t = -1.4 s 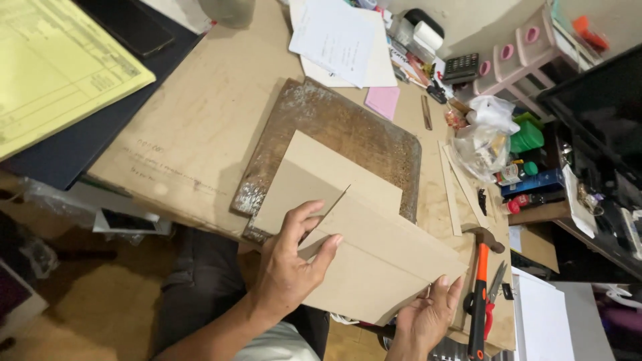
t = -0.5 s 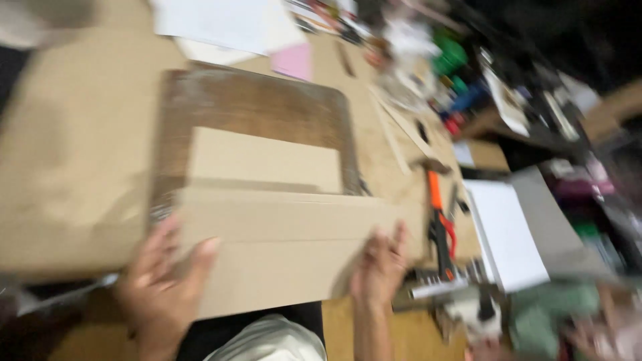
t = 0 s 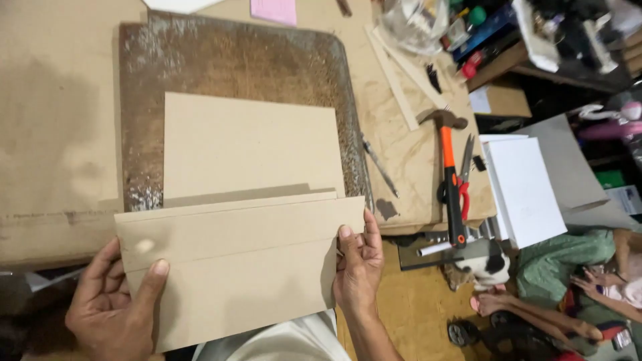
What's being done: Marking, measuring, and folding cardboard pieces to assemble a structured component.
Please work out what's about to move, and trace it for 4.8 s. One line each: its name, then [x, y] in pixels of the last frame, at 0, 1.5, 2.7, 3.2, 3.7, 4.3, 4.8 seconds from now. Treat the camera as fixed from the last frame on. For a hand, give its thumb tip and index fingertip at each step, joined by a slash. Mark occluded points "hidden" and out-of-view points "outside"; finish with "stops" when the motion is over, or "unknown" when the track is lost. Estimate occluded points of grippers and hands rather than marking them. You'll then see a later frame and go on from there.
long cardboard strip: [241, 233] [246, 219] [243, 225] stops
ballpoint pen: [380, 167] [380, 167] [380, 167] [418, 172] [377, 168] stops
left hand: [161, 263]/[117, 240] [170, 253]/[135, 232] [296, 248]/[307, 208] [330, 249]/[318, 211] stops
right hand: [346, 231]/[365, 211] [273, 260]/[270, 221] [359, 200]/[359, 192] [387, 179]/[382, 177] [346, 179]/[342, 184] stops

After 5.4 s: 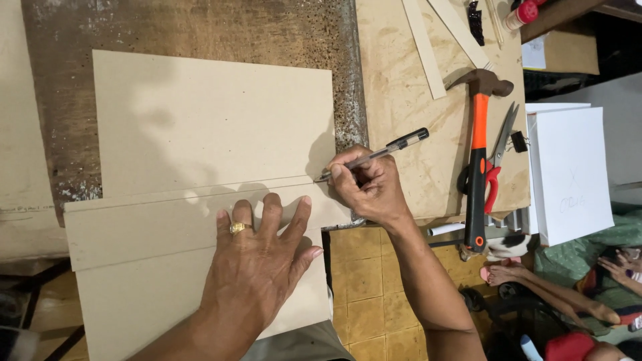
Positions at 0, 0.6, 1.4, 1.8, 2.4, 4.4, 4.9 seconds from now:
long cardboard strip: [206, 227] [212, 217] [239, 158] [265, 163] [224, 208] [576, 196] [476, 139]
cardboard sheet: [196, 289] [196, 280] [201, 238] [193, 233] [203, 250] [439, 177] [330, 171]
cardboard sheet: [216, 128] [216, 128] [216, 128] [216, 128] [216, 128] [125, 154] [58, 157]
ballpoint pen: [375, 154] [419, 124] stops
left hand: [312, 249]/[303, 202] [309, 302]/[290, 213] [258, 313]/[281, 280] [261, 305]/[283, 287] [203, 206]/[203, 186] [274, 166]/[282, 135] [70, 112]/outside
right hand: [339, 164]/[333, 170] [358, 197]/[361, 167] [329, 238]/[337, 196] [364, 240]/[360, 226] [371, 254]/[357, 254] [495, 281]/[504, 275] [436, 249]/[436, 218]

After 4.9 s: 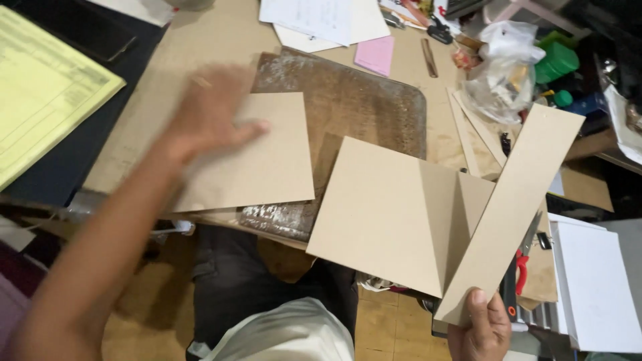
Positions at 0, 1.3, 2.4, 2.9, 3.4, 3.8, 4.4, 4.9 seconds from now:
long cardboard strip: [512, 213] [464, 170] [440, 185] stops
cardboard sheet: [396, 216] hidden [336, 116] [328, 115] [343, 130] [304, 86] [149, 91] [155, 86]
right hand: [478, 291]/[476, 270] [465, 214]/[466, 207] [374, 176]/[384, 167] [375, 177]/[380, 172] [381, 179]/[382, 167] [354, 130]/[359, 114] [188, 101]/[176, 83] [197, 115]/[198, 114]

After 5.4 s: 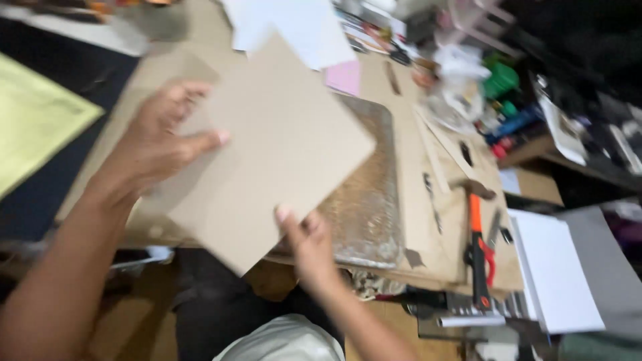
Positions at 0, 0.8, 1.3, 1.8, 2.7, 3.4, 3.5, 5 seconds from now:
cardboard sheet: [263, 150] [282, 177] [272, 181] [250, 173] [250, 173] [249, 168] [256, 167] [271, 176]
left hand: [223, 135]/[214, 98] [287, 149]/[294, 132] [269, 142]/[276, 126] [178, 236]/[177, 215] [196, 174]/[194, 161] [189, 219]/[178, 189] [199, 211]/[187, 178] [317, 200]/[307, 163]
right hand: [279, 213]/[275, 208] [282, 258]/[282, 243] [282, 217]/[287, 188] [274, 224]/[276, 192] [279, 221]/[281, 189] [278, 218]/[283, 189] [279, 216]/[284, 188] [437, 240]/[431, 237]

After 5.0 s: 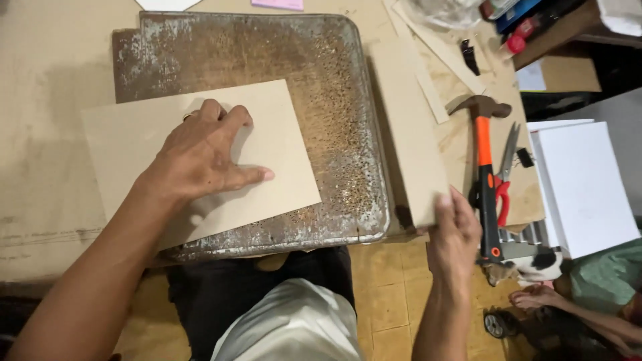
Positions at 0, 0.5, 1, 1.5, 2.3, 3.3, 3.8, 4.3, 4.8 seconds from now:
long cardboard strip: [409, 135] [291, 175] [284, 171] [284, 167] [278, 163] [285, 169] stops
cardboard sheet: [201, 162] [191, 169] stops
left hand: [269, 179]/[249, 129] [253, 173]/[245, 109] [253, 171]/[254, 112] [251, 173]/[256, 108] stops
right hand: [436, 195]/[430, 189] [324, 247]/[337, 216] [284, 272]/[308, 237] [288, 268]/[313, 237] stops

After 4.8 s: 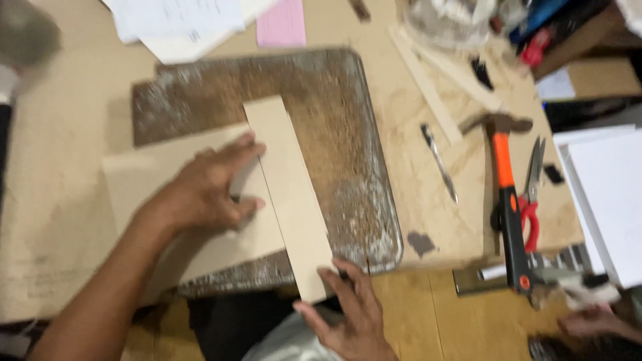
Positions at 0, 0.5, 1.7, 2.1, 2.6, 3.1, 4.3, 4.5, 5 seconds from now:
cardboard sheet: [196, 206] [194, 207] [225, 206] [189, 205] [199, 204] [202, 211] [196, 212] [201, 209] [203, 210]
left hand: [258, 210]/[263, 142] [258, 208]/[263, 147] [302, 218]/[275, 148] [298, 227]/[277, 147] [296, 227]/[275, 142] stops
right hand: [296, 306]/[322, 272] [296, 305]/[323, 272] [326, 311]/[347, 265] [465, 233]/[484, 217] [363, 132]/[365, 115] outside [340, 10]/[352, 9] outside outside

